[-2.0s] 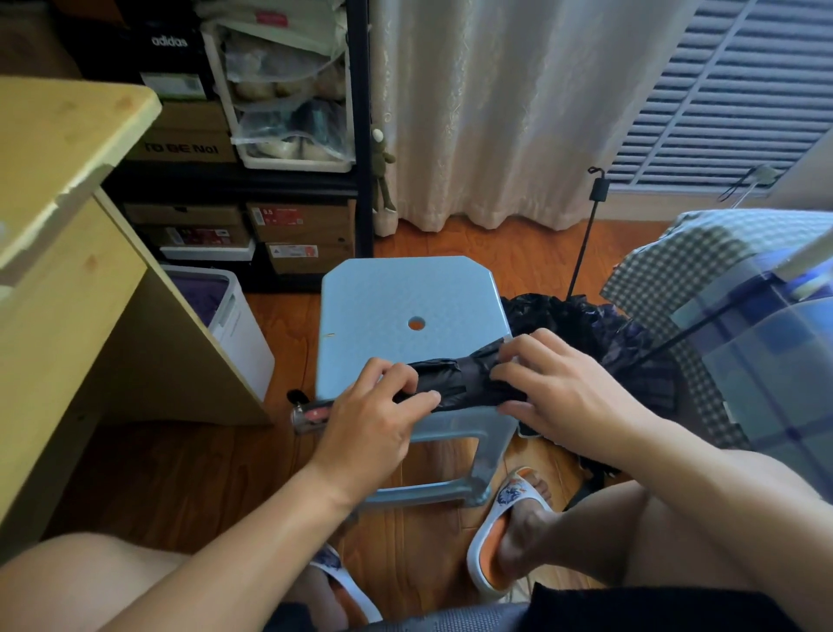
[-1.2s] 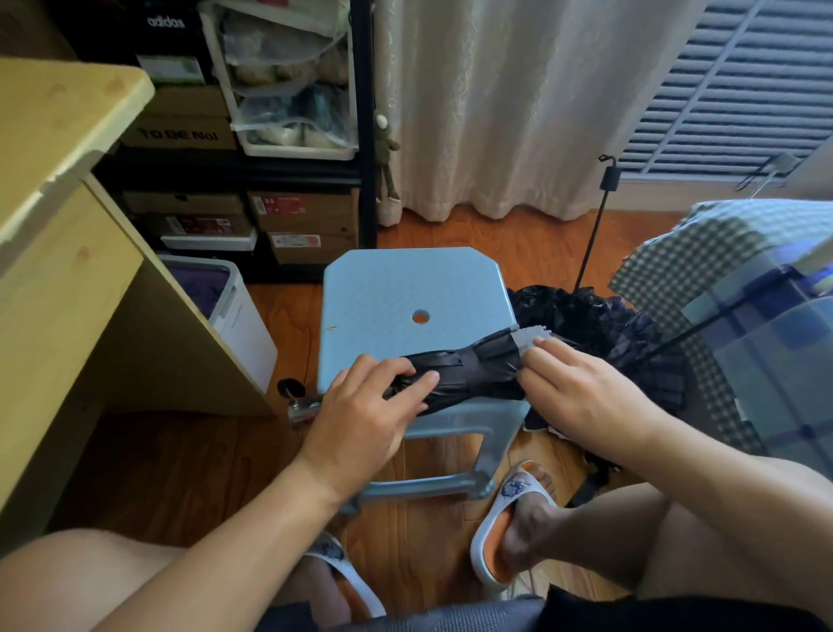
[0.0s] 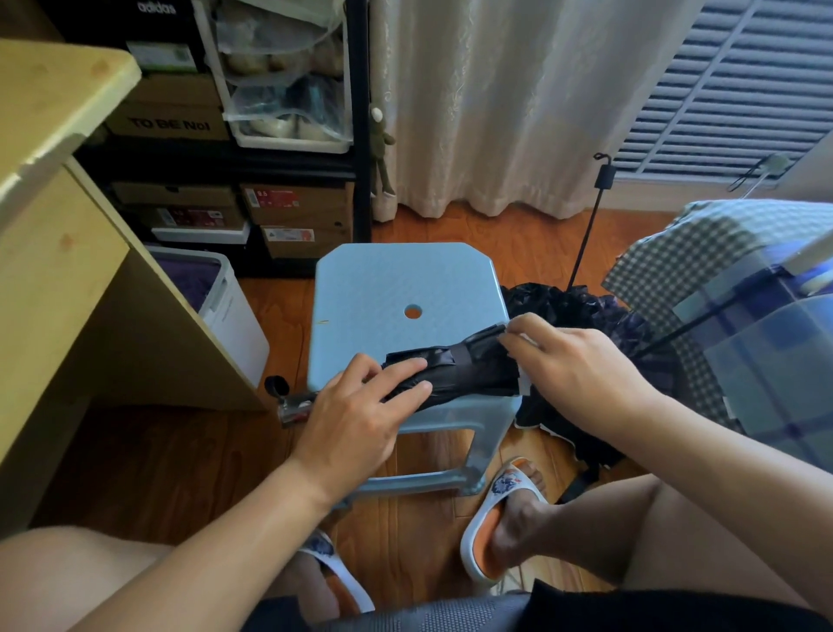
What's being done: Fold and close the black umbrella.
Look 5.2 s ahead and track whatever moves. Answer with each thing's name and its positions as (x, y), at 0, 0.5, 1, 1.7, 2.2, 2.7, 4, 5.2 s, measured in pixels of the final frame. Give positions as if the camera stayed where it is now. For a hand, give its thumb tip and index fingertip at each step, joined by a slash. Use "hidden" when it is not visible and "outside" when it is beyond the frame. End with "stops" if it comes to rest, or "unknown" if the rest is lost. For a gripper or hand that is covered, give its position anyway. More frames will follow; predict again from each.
black umbrella with red-button handle: (440, 373) (439, 375) (437, 381) (441, 385) (425, 366) (429, 375) outside outside
left hand: (398, 405)/(424, 382) (394, 399)/(422, 385) (400, 417)/(412, 352) (385, 414)/(421, 386) (363, 405)/(400, 353) (353, 402)/(407, 372) outside (68, 14)/(68, 14)
right hand: (542, 362)/(514, 343) (522, 364)/(517, 362) (518, 364)/(503, 341) (543, 366)/(524, 366) (500, 360)/(499, 328) (518, 365)/(503, 355) outside outside

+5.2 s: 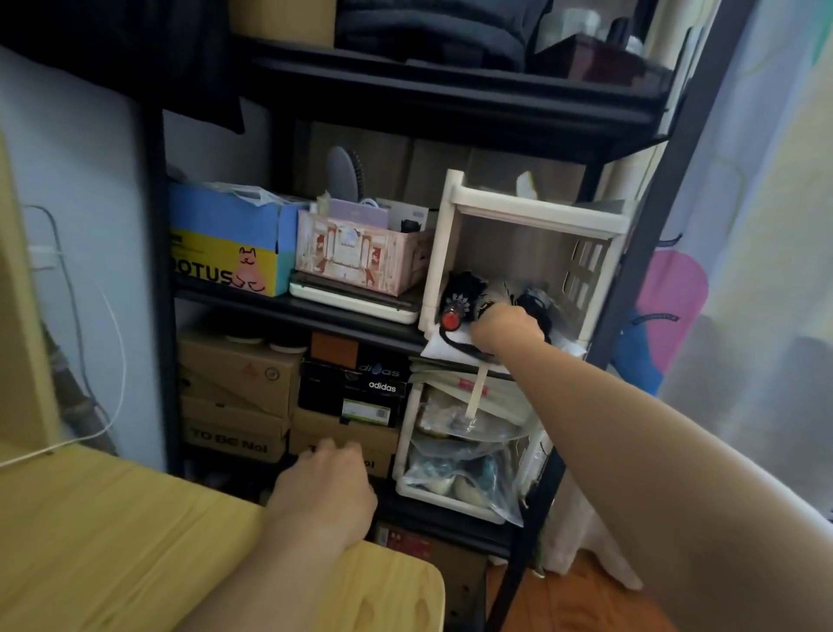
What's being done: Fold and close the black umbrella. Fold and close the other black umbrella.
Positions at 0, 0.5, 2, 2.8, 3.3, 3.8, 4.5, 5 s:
left hand: (365, 470)/(360, 461) (471, 467)/(464, 469) outside outside unknown
right hand: (488, 332)/(494, 331) (549, 405)/(559, 379) outside outside unknown

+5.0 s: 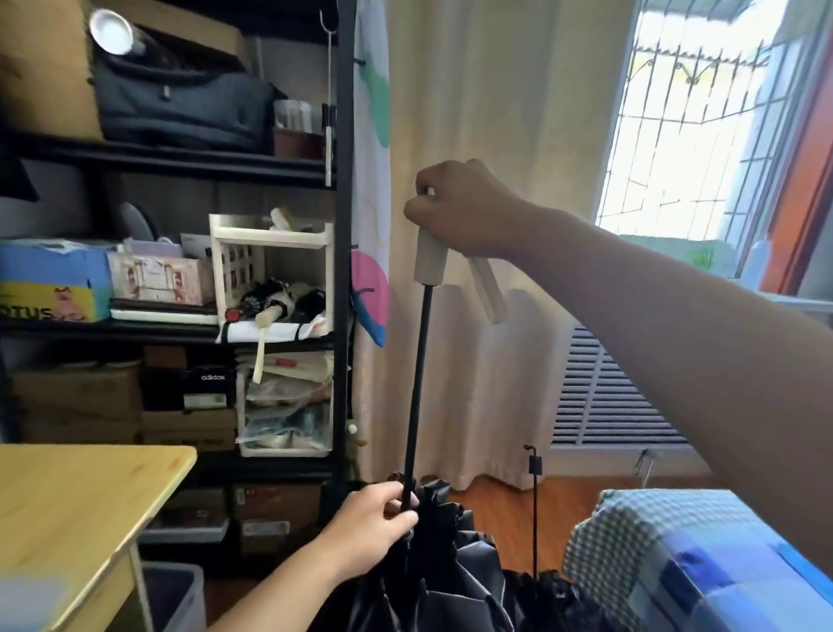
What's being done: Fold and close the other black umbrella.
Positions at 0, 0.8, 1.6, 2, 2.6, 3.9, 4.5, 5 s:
black umbrella with cream handle: (423, 547) (399, 609) (409, 620) (348, 505) (358, 622) outside outside (357, 620)
left hand: (414, 516)/(419, 513) (404, 554)/(413, 531) (411, 538)/(420, 508) (271, 477)/(272, 481) outside outside outside outside
right hand: (418, 197)/(434, 217) (383, 463)/(399, 467) (407, 466)/(428, 469) (471, 380)/(474, 385) (472, 585)/(467, 584) outside outside outside

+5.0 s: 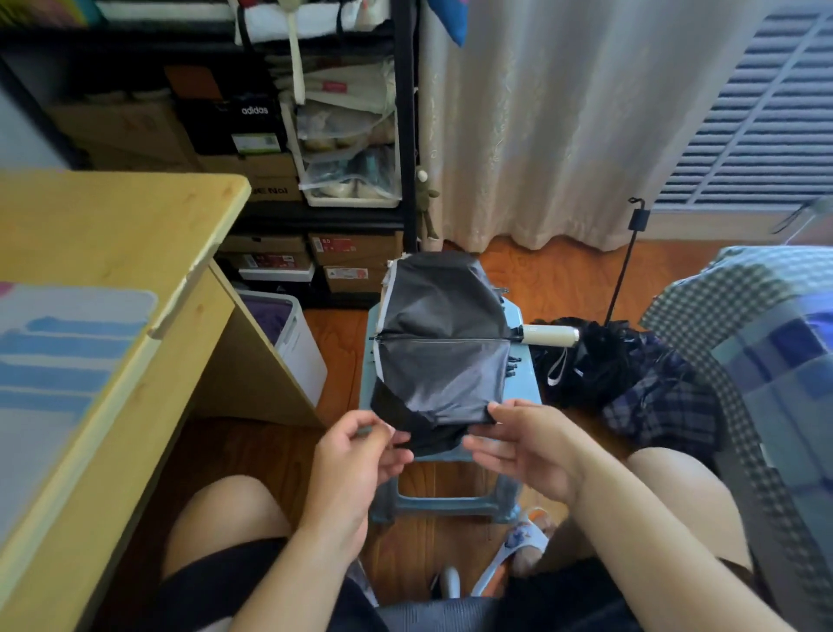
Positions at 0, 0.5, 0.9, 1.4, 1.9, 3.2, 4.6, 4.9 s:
left hand: (388, 424)/(395, 423) (408, 421)/(413, 423) (409, 412)/(422, 394) (398, 429)/(405, 423) (389, 325)/(408, 308) (390, 411)/(386, 433) (415, 415)/(409, 425) (406, 394)/(406, 398)
right hand: (484, 409)/(486, 411) (453, 416)/(458, 355) (466, 454)/(445, 443) (504, 392)/(510, 396) (488, 324)/(488, 314) (505, 386)/(505, 385) (496, 407)/(477, 378) (482, 373)/(485, 379)

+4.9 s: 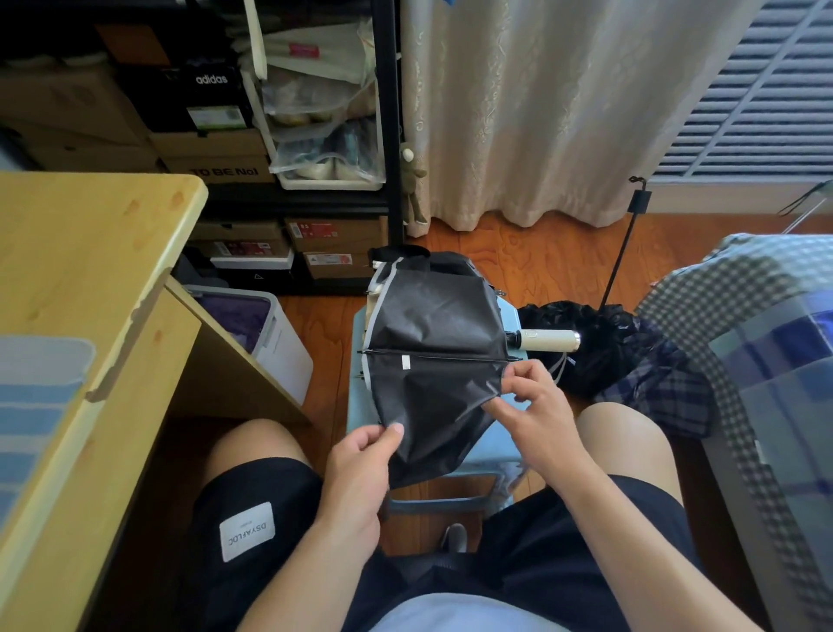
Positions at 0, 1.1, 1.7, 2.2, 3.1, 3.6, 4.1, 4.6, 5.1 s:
left hand: (398, 423)/(398, 427) (370, 365)/(391, 350) (371, 381)/(394, 372) (364, 382)/(389, 369) (363, 385)/(385, 373) (352, 307)/(336, 275) (432, 376)/(439, 325) (372, 387)/(353, 358) (372, 381)/(364, 339)
right hand: (480, 396)/(484, 402) (493, 376)/(500, 353) (500, 389)/(498, 357) (476, 441)/(481, 365) (486, 419)/(505, 377) (492, 327)/(487, 320) (468, 288)/(474, 286) (515, 372)/(511, 371) (553, 341)/(550, 331)

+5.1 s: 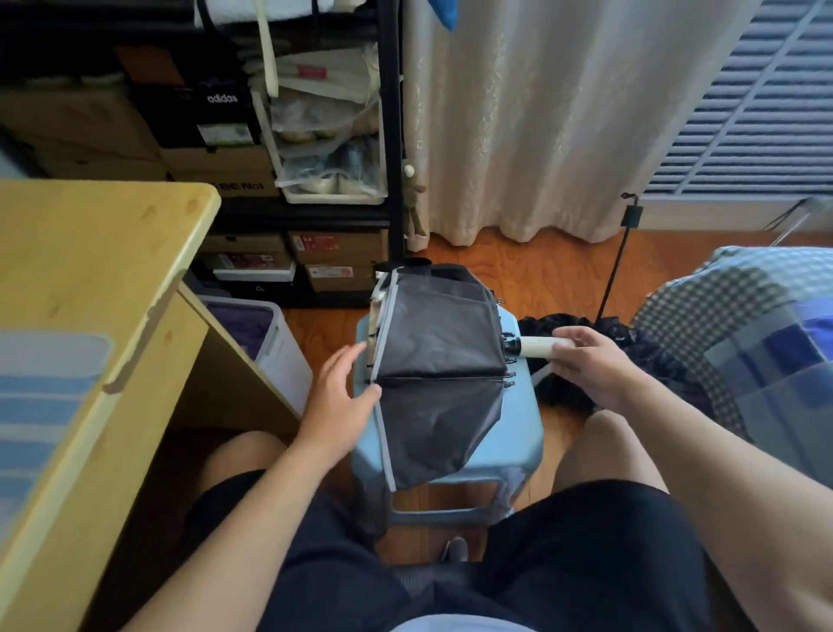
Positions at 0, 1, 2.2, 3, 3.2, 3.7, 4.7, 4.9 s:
black umbrella with cream handle: (440, 369) (447, 382) (449, 383) (447, 387) (448, 390) stops
left hand: (376, 384)/(368, 344) (385, 367)/(373, 362) (389, 344)/(401, 358) (368, 352)/(382, 359) (369, 357)/(383, 364) (381, 352)/(392, 363) (388, 358)/(397, 371) (387, 360)/(396, 372)
right hand: (552, 347)/(549, 337) (580, 341)/(583, 355) (506, 385)/(498, 359) (506, 392)/(498, 366) (509, 397)/(500, 333) (517, 396)/(510, 339) (525, 400)/(524, 356) (520, 398)/(524, 357)

